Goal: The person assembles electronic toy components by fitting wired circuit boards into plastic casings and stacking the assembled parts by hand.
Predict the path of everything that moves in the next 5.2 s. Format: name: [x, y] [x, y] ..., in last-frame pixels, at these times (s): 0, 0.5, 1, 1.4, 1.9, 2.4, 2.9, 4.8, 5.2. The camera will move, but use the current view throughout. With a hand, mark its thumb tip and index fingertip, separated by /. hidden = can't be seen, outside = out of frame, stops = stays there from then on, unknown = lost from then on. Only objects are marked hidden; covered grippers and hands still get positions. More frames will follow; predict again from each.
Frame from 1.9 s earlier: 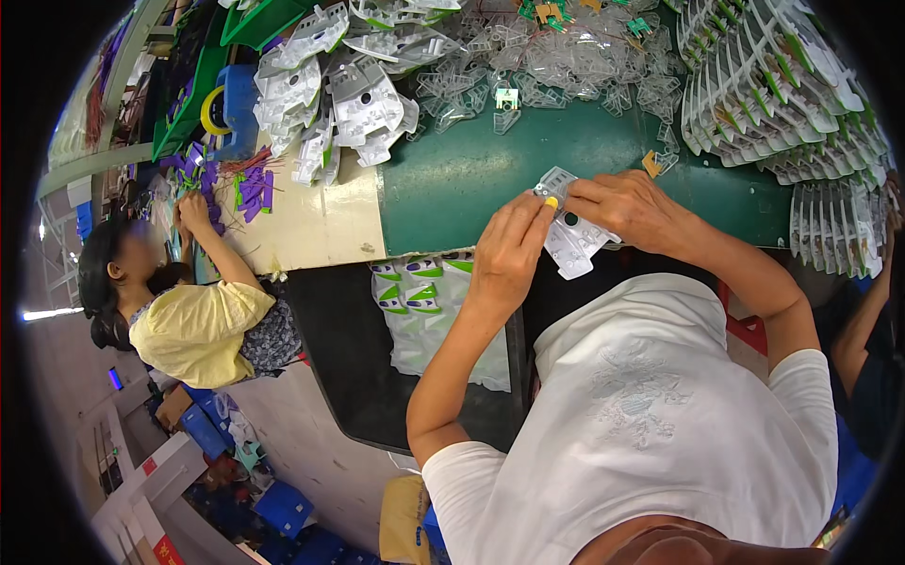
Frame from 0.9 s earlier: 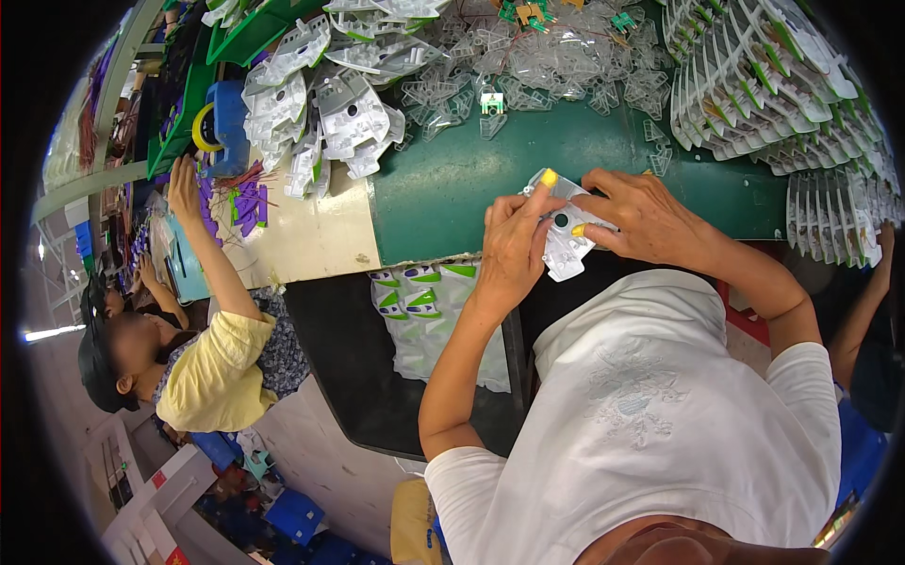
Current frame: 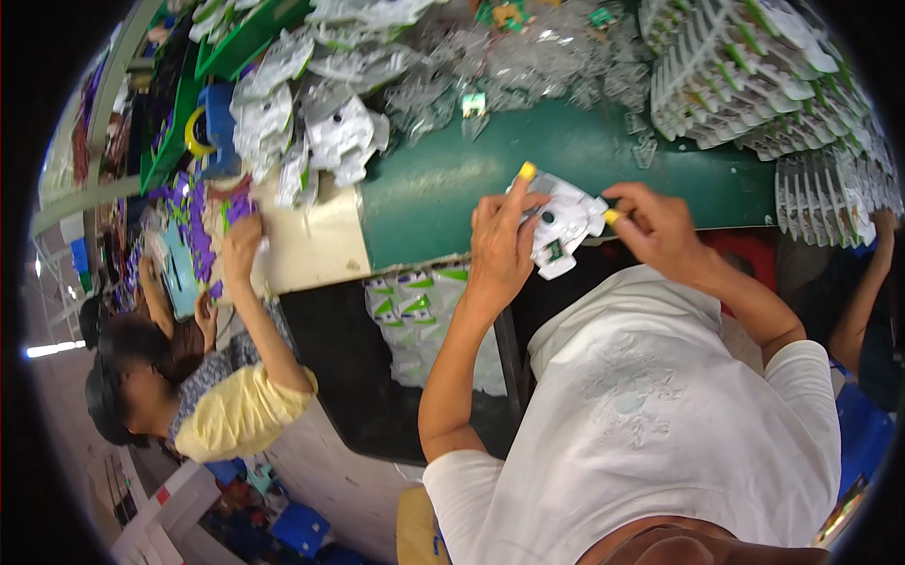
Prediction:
white plastic casing: [557, 222] [695, 217] [729, 195] [746, 195] stops
small wired circuit board: [554, 250] [687, 246] [719, 215] [738, 217] stops
small wired circuit board: [474, 105] [474, 105] [474, 105] [474, 105] [474, 105] [474, 105] [497, 103] hidden hidden
left hand: [532, 219]/[525, 169] [620, 193]/[623, 164] [618, 172]/[626, 153] [517, 175]/[521, 154] [500, 164]/[494, 139] [511, 162]/[501, 143] [509, 162]/[502, 145] [502, 275]/[497, 260] [540, 293]/[536, 277]
right hand: [618, 221]/[609, 197] [730, 248]/[733, 240] [751, 236]/[759, 227] [679, 223]/[679, 203] [545, 32]/[542, 17] [545, 54]/[545, 47] [548, 65]/[549, 56] [554, 267]/[553, 263] [605, 289]/[600, 282]

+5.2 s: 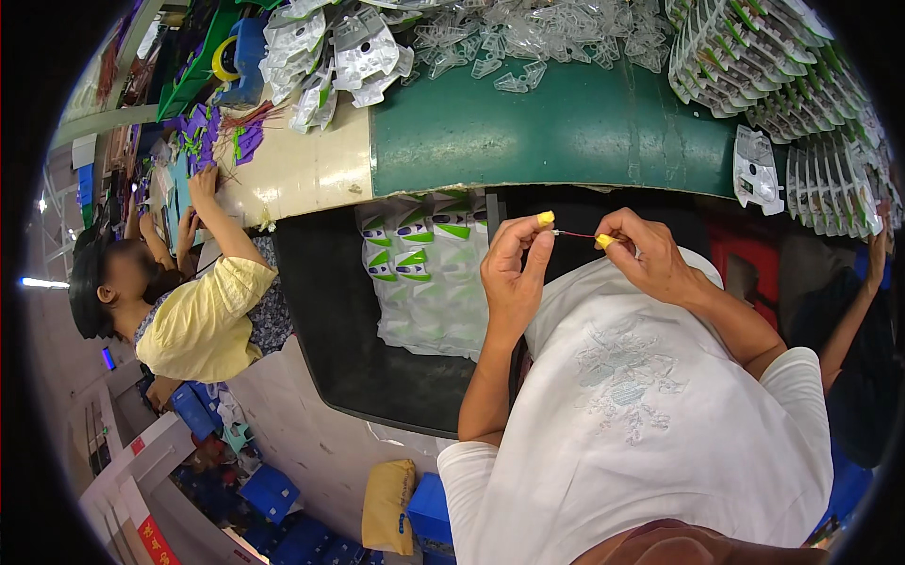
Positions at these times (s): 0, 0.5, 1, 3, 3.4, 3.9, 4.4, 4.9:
white plastic casing: outside outside outside outside outside outside outside [465, 38]
left hand: [543, 234]/[541, 218] [558, 227]/[550, 214] [579, 221]/[574, 203] unknown
right hand: [611, 243]/[606, 234] [585, 228]/[578, 215] [593, 219]/[586, 213] [586, 201]/[585, 198] [590, 191]/[592, 188] [588, 179]/[589, 174] [588, 173]/[590, 168] [595, 161]/[596, 161]

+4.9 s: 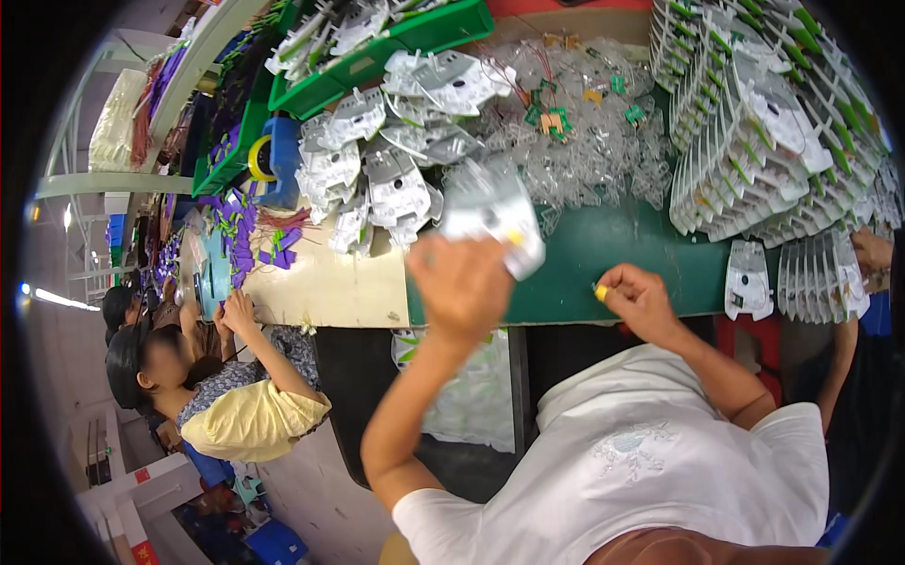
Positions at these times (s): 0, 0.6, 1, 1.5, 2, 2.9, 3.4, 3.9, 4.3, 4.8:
white plastic casing: [491, 215] [563, 293] [564, 302] [571, 304] [574, 303] [572, 302] [573, 301] [593, 311] [742, 284] [752, 283]
small wired circuit board: hidden [652, 287] [652, 285] [648, 272] [634, 285] [604, 311] [595, 325] [588, 337] [731, 312] [748, 303]
clear triangular plastic piece: [544, 219] [544, 219] [543, 218] [558, 271] [561, 269] [558, 266] [559, 264] hidden hidden hidden
left hand: [488, 262]/[503, 248] [578, 330]/[573, 308] [536, 245]/[542, 226] [544, 307]/[553, 285] [559, 302]/[562, 284] [553, 308]/[583, 268] [557, 303]/[578, 274] [546, 297]/[554, 277] [596, 281]/[607, 263] [533, 268]/[532, 253]
right hand: [601, 292]/[602, 291] [582, 297]/[581, 288] [594, 300]/[584, 294] [593, 298]/[581, 289] [583, 286]/[586, 279] [609, 312]/[591, 298] [607, 321]/[594, 312] [638, 322]/[638, 309] [764, 327]/[766, 316] [748, 314]/[754, 297]

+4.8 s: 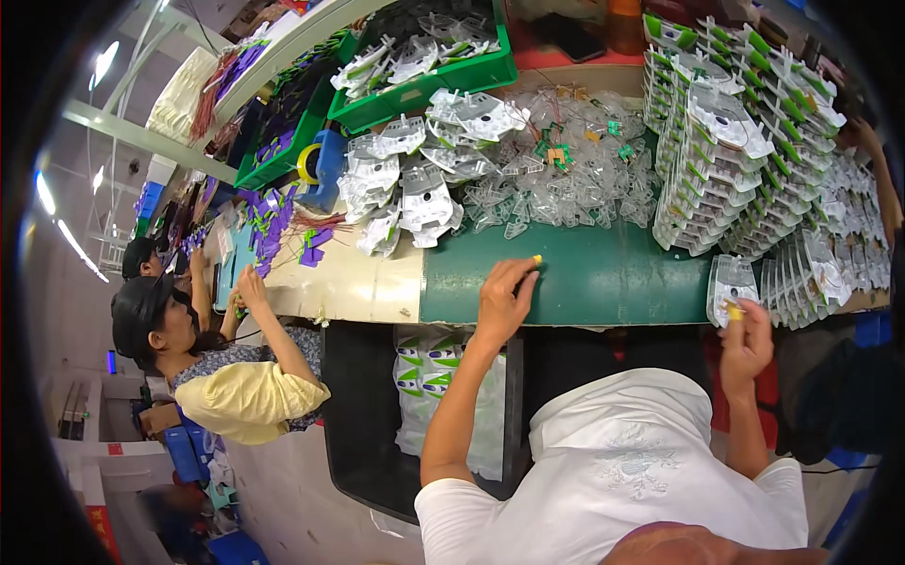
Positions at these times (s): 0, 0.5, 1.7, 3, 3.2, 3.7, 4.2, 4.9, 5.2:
white plastic casing: [478, 114] [478, 114] [478, 114] [478, 114] [483, 106] [486, 119] [557, 290] stops
left hand: [533, 275]/[533, 261] [524, 258]/[522, 250] [560, 269]/[560, 256] [504, 162]/[507, 128] [485, 138]/[489, 122] [492, 154]/[500, 152] [554, 329]/[557, 316] [524, 241]/[518, 223] [515, 261]/[512, 246]
right hand: [732, 317]/[736, 300] [561, 128]/[557, 128] [616, 282]/[609, 273] [595, 278]/[596, 275] [601, 283]/[601, 280] [602, 298]/[604, 296] [599, 281]/[599, 271] [581, 297]/[572, 290] [583, 296]/[572, 289]

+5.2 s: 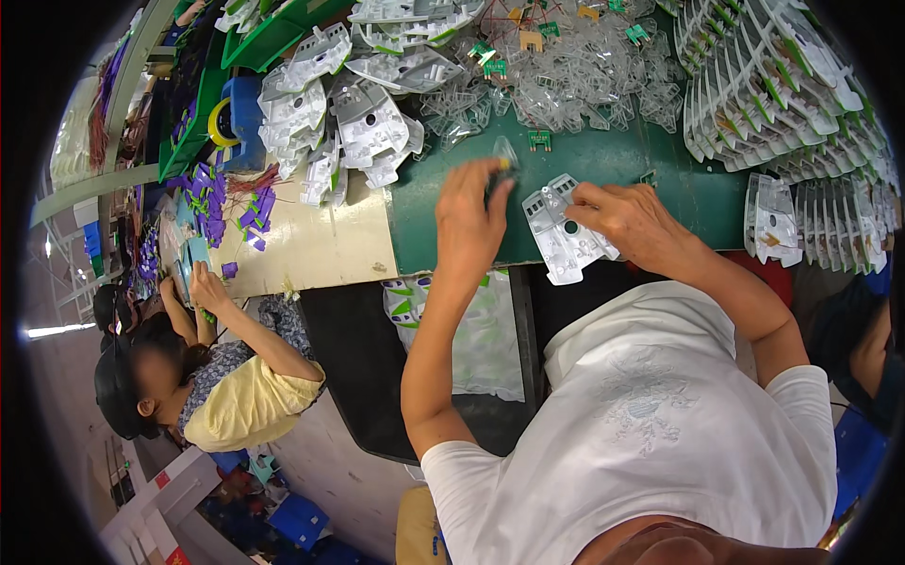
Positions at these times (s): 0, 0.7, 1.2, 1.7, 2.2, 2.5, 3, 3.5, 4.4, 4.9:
white plastic casing: [568, 229] [574, 231] [576, 230] [582, 230] [584, 230] [696, 244] [766, 218] [784, 220] stops
small wired circuit board: [646, 179] [645, 174] [657, 184] [576, 244] [577, 251] [683, 272] [756, 231] [776, 233] stops
clear triangular plastic piece: [505, 153] [553, 196] [554, 192] hidden hidden hidden hidden hidden hidden hidden
left hand: [506, 185]/[499, 167] [554, 232]/[556, 211] [558, 228]/[565, 184] [560, 228]/[557, 182] [555, 230]/[553, 186] [569, 244]/[574, 218] [614, 248]/[625, 225] [546, 197]/[540, 184] [534, 198]/[527, 182] [537, 218]/[540, 198]
right hand: [599, 223]/[585, 216] [586, 211]/[585, 204] [603, 239]/[596, 211] [607, 254]/[597, 244] [626, 225]/[627, 203] [737, 273]/[746, 263] [786, 262]/[797, 253] [565, 96]/[561, 70] [574, 158]/[553, 156] [619, 221]/[600, 210]

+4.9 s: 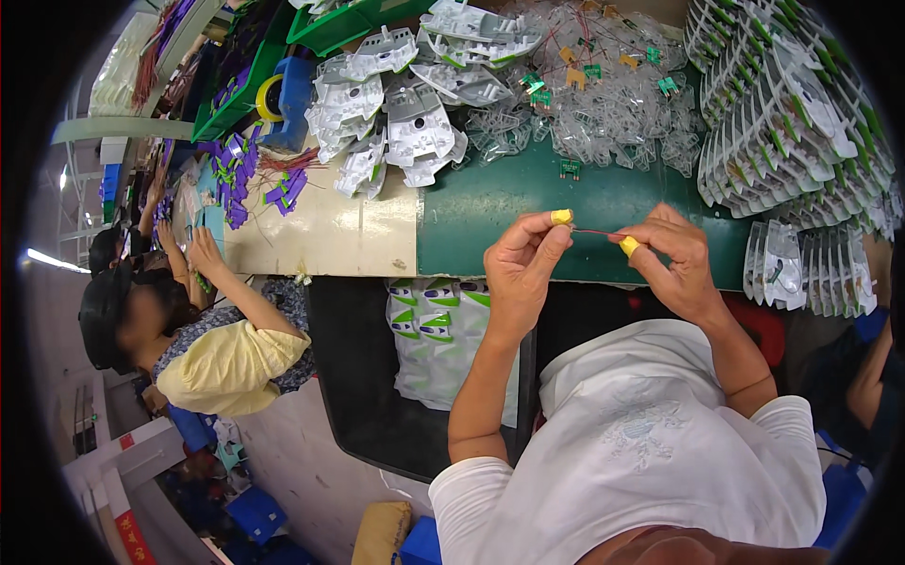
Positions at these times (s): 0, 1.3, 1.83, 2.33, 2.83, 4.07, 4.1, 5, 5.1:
white plastic casing: [420, 130] [420, 130] [416, 116] [528, 231] [568, 246] [573, 253] stops
clear triangular plastic piece: hidden hidden hidden hidden hidden [519, 221] [520, 221] [560, 219] [559, 218]
left hand: [561, 233]/[565, 217] [571, 248]/[576, 230] [430, 154]/[429, 127] [527, 269]/[535, 250] [576, 285]/[568, 257] [522, 254]/[520, 236] [522, 257]/[522, 239] [563, 255]/[563, 228] [561, 254]/[558, 222]
right hand: [633, 247]/[617, 235] [590, 268]/[587, 263] [633, 264]/[633, 259] [643, 240]/[641, 234] [590, 250]/[586, 237] [600, 254]/[591, 249] [599, 253]/[590, 249] [591, 236]/[595, 228] [599, 241]/[602, 232]

